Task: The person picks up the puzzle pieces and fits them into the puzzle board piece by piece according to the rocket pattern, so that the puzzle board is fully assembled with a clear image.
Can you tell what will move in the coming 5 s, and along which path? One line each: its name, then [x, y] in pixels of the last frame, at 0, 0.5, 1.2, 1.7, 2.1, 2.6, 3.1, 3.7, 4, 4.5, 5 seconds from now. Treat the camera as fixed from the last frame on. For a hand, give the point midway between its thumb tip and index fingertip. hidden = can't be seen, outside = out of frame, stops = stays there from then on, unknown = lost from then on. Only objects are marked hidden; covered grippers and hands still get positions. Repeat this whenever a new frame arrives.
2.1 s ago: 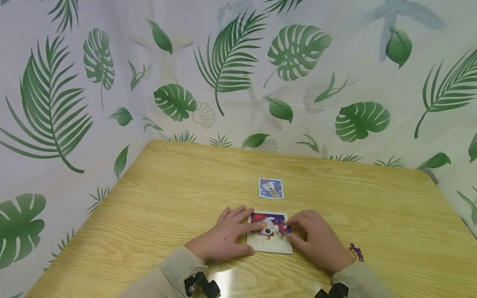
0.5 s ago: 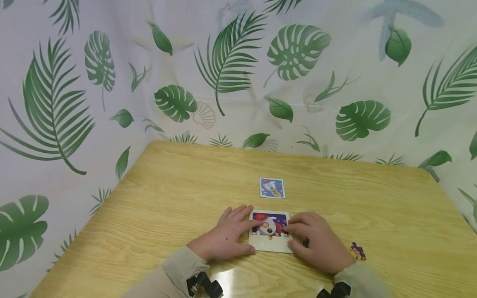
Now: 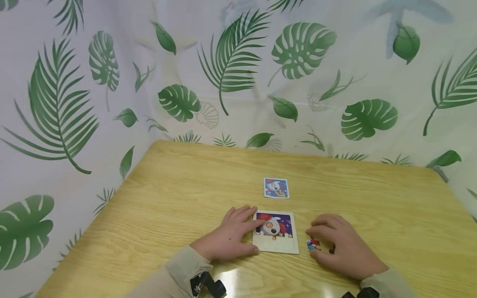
blue and red puzzle piece: [313, 245] [313, 245] [312, 244] [313, 242] [301, 237] [274, 240] [263, 239] stops
right hand: [308, 234] [312, 236] [310, 234] [311, 234] [301, 229] [276, 233] [266, 233] [270, 237] [275, 234] [308, 229] [330, 239]

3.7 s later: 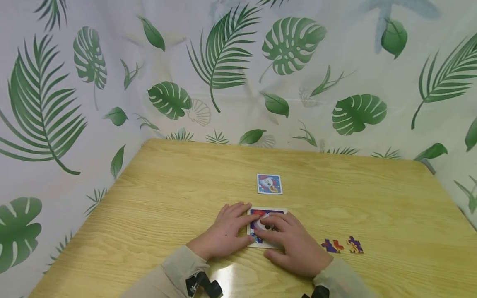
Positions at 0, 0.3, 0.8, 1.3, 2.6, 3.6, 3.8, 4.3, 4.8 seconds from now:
purple and orange puzzle piece: [332, 246] [332, 246] [332, 246] [332, 246] [329, 238] [277, 237] [266, 238] stops
right hand: [264, 233] [268, 230] [301, 224] [322, 233] [328, 230] [281, 231] [275, 231] stops

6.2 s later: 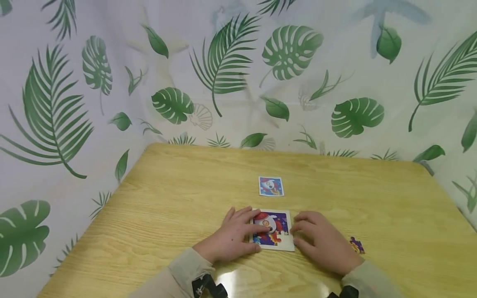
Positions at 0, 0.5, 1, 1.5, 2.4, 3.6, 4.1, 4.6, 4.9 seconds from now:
purple and yellow puzzle piece: [357, 245] [357, 245] [357, 245] [356, 245] [320, 238] [284, 238] stops
right hand: [295, 229] [338, 229] [354, 235] [356, 237] [321, 232] [290, 232] stops

